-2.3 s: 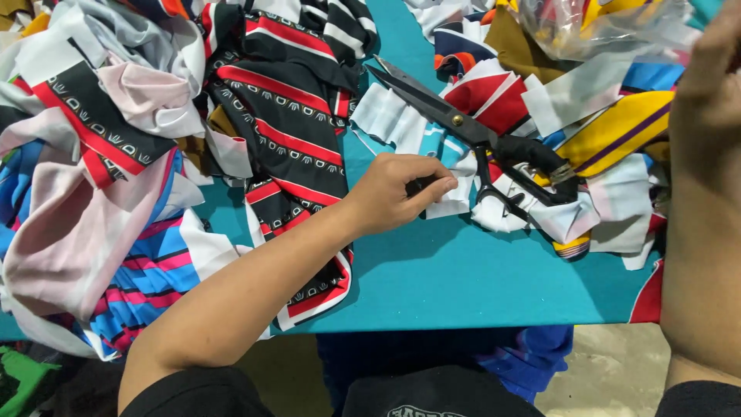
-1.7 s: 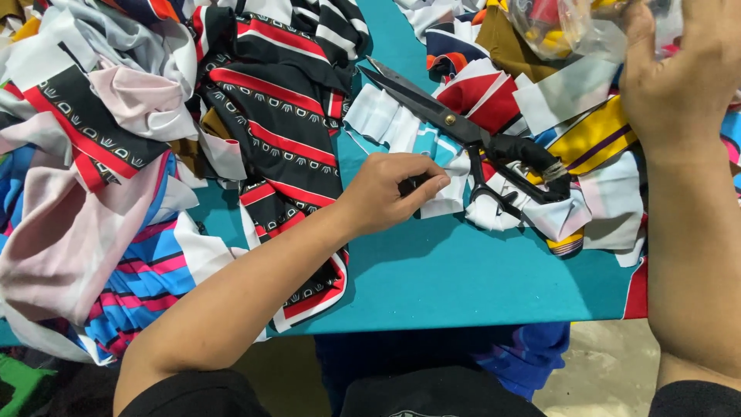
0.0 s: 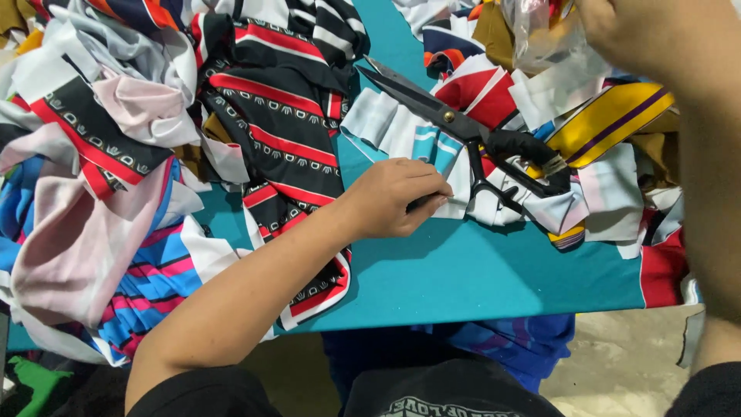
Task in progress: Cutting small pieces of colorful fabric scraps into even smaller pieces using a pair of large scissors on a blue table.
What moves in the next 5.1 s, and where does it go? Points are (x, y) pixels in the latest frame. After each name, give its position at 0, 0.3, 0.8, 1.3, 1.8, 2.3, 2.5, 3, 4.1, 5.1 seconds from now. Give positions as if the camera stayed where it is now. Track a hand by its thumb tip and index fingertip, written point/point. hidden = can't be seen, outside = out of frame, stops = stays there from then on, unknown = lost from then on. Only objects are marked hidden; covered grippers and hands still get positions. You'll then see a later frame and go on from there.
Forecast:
large black scissors: (457, 122) (457, 122) (457, 122) (457, 122) (457, 122) (457, 122) (457, 122) (457, 122) (478, 110) (374, 147)
teal and white striped fabric strip: (419, 137) (419, 137) (441, 154) (423, 137) (435, 165) (417, 148) (407, 148) (412, 148) (411, 158) (383, 111)
left hand: (446, 196)/(446, 198) (443, 182)/(427, 178) (431, 159)/(425, 154) (346, 94)/(354, 83) (391, 149)/(396, 149) (392, 122)/(398, 146) (395, 125)/(385, 95) (393, 115)/(380, 115) (411, 131)/(398, 97) (384, 112)/(401, 127)
right hand: outside/(603, 21) (479, 123)/(485, 94) (462, 133)/(463, 106) (454, 182)/(438, 176) (461, 177)/(431, 132) (448, 175)/(436, 110) (457, 146)/(459, 117) (450, 176)/(454, 173) (486, 128)/(509, 103) (434, 198)/(445, 158)

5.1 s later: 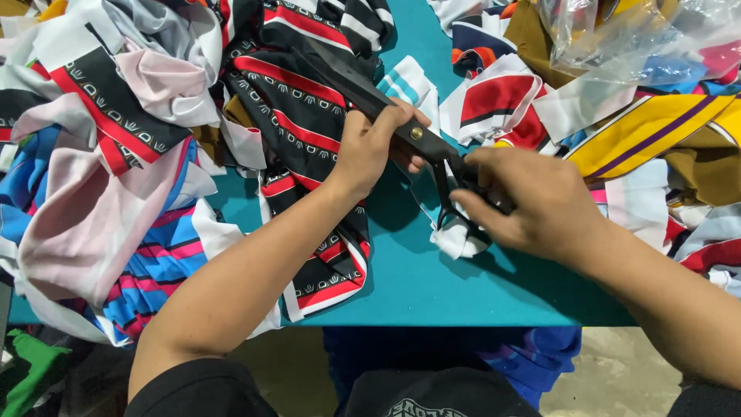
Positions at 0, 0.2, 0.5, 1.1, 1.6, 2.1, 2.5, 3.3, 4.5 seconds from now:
large black scissors: (423, 138) (410, 124) (431, 140) (497, 85) (475, 78) (513, 91) (516, 87) (521, 75) (457, 69)
teal and white striped fabric strip: (413, 98) (413, 98) (413, 98) (419, 123) (410, 116) (412, 100) stops
left hand: (408, 108)/(423, 125) (390, 97)/(408, 110) (414, 119)/(431, 100) (404, 123)/(414, 93) (421, 127)/(366, 147) (403, 104)/(382, 67) (433, 144)/(448, 121) (438, 126)/(455, 120) (446, 183)/(474, 168)
right hand: (453, 200)/(468, 160) (447, 211)/(457, 141) (452, 216)/(464, 141) (478, 171)/(503, 101) (478, 155)/(507, 97) (477, 171)/(512, 102) (498, 173)/(495, 104) (500, 116)/(556, 53) (456, 133)/(453, 65)

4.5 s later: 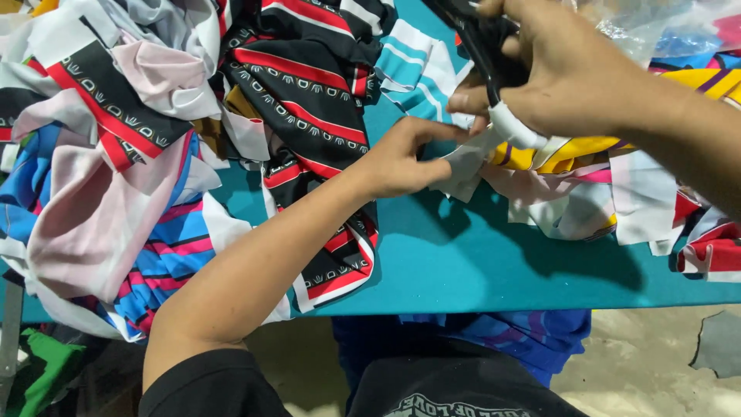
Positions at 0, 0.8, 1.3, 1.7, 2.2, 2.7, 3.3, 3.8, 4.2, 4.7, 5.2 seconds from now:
large black scissors: (472, 29) (506, 176) (512, 187) (519, 185) (520, 189) (515, 231) (511, 236) (511, 237) (504, 237) (495, 227) (495, 224)
left hand: (454, 165)/(482, 148) (423, 89)/(435, 63) (430, 99)/(434, 61) (431, 98)/(438, 65) (429, 98)/(437, 63) (432, 97)/(429, 56) (438, 102)/(440, 65) (433, 96)/(441, 68) (441, 111)/(440, 62) (446, 122)/(448, 66) (452, 131)/(451, 65)
right hand: (464, 111)/(459, 40) (524, 252)/(497, 213) (532, 257)/(498, 213) (542, 249)/(500, 207) (532, 264)/(502, 205) (546, 307)/(516, 247) (549, 310)/(517, 250) (544, 311)/(512, 250) (536, 316)/(504, 253) (524, 311)/(489, 240) (514, 307)/(485, 238)

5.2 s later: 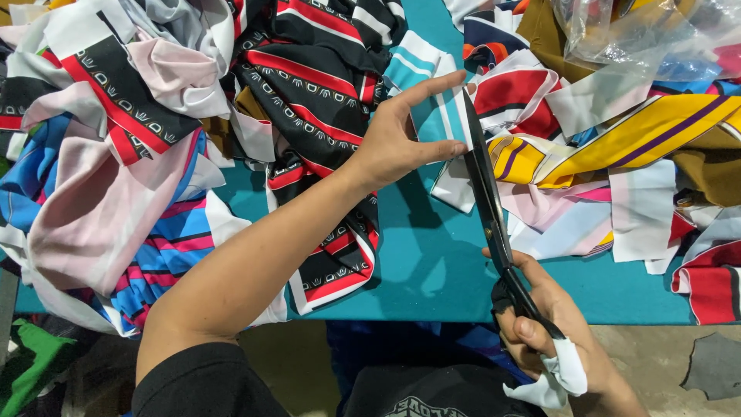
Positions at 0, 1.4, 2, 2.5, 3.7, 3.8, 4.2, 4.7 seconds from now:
large black scissors: (497, 237) (496, 239) (528, 242) (539, 84) (458, 70) (459, 69) (457, 72) (477, 64)
teal and white striped fabric strip: (433, 97) (433, 103) (423, 80) (423, 86) (432, 99) stops
left hand: (458, 144)/(460, 80) (465, 155)/(464, 82) (415, 89)/(425, 58) (428, 109)/(436, 62) (634, 402)/(709, 402) outside/(719, 413) outside (433, 195)/(429, 199)
right hand: (513, 321)/(486, 251) (502, 312)/(486, 252) (536, 331)/(535, 247) (509, 150)/(521, 56) (475, 153)/(479, 74) (474, 153)/(478, 75) (473, 153)/(474, 76) (472, 143)/(487, 67)

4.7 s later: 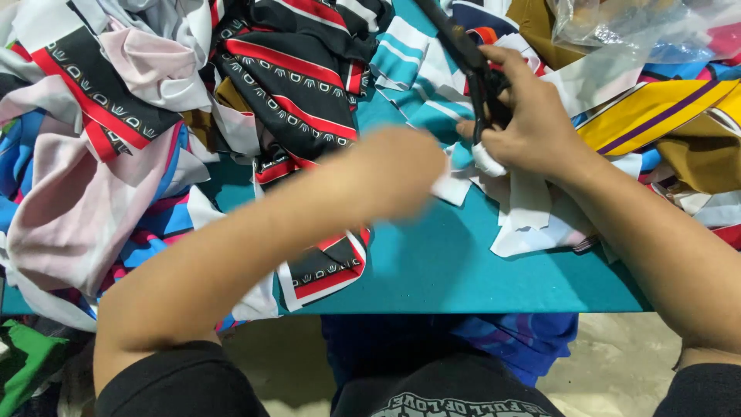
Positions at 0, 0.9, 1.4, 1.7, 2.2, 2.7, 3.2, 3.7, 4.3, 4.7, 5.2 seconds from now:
large black scissors: (465, 49) (477, 30) (485, 33) (478, 36) (496, 31) (457, 93) (451, 105) (450, 105) (445, 103) stops
teal and white striped fabric strip: (425, 88) (433, 54) (433, 47) (421, 37) (414, 35) (338, 0) (341, 8) (351, 12) (358, 19) stops
left hand: (423, 186)/(419, 191) (376, 18)/(367, 9) (456, 95)/(440, 103) (422, 76)/(408, 26) (427, 93)/(454, 90) outside (348, 12)/outside (362, 24)/outside (357, 8)/outside (358, 12)/outside (368, 18)/outside
right hand: (461, 132)/(475, 53) (465, 126)/(484, 45) (469, 118)/(492, 37) (464, 122)/(482, 44) (481, 110)/(501, 37) (507, 147)/(453, 117) (507, 150)/(446, 132) (513, 154)/(448, 131) (496, 158)/(443, 137) (493, 159)/(441, 139) (490, 161)/(439, 137)

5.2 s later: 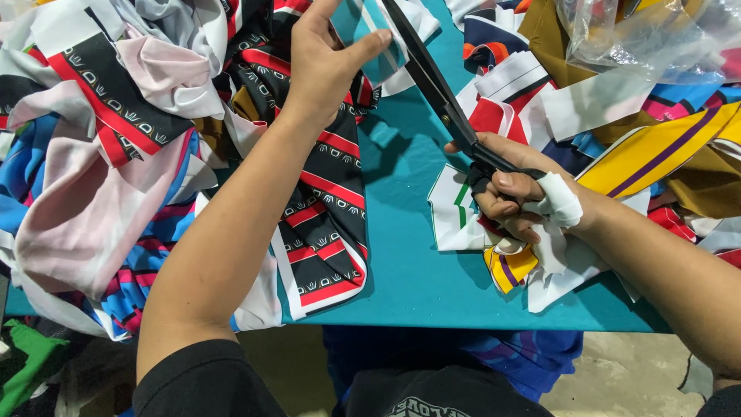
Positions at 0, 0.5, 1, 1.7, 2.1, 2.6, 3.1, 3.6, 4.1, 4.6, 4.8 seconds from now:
teal and white striped fabric strip: (377, 35) (386, 39) (386, 41) (385, 42) (384, 46) (390, 44) (394, 54) (387, 48) (385, 55) stops
left hand: (381, 34)/outside (393, 48)/outside (396, 50)/outside (396, 51)/(369, 1) (381, 39)/(364, 0) (395, 52)/(368, 2) (381, 37)/(373, 8) (388, 51)/(370, 7) (387, 43)/(366, 5) (392, 47)/(365, 5) (393, 48)/(365, 7)
right hand: (502, 179)/(449, 152) (496, 182)/(450, 151) (481, 187)/(450, 153) (467, 191)/(447, 158) (471, 189)/(447, 156) (475, 188)/(452, 156) (466, 190)/(448, 156) (473, 189)/(450, 157) (471, 193)/(447, 157) (468, 192)/(451, 159) (463, 195)/(449, 160)

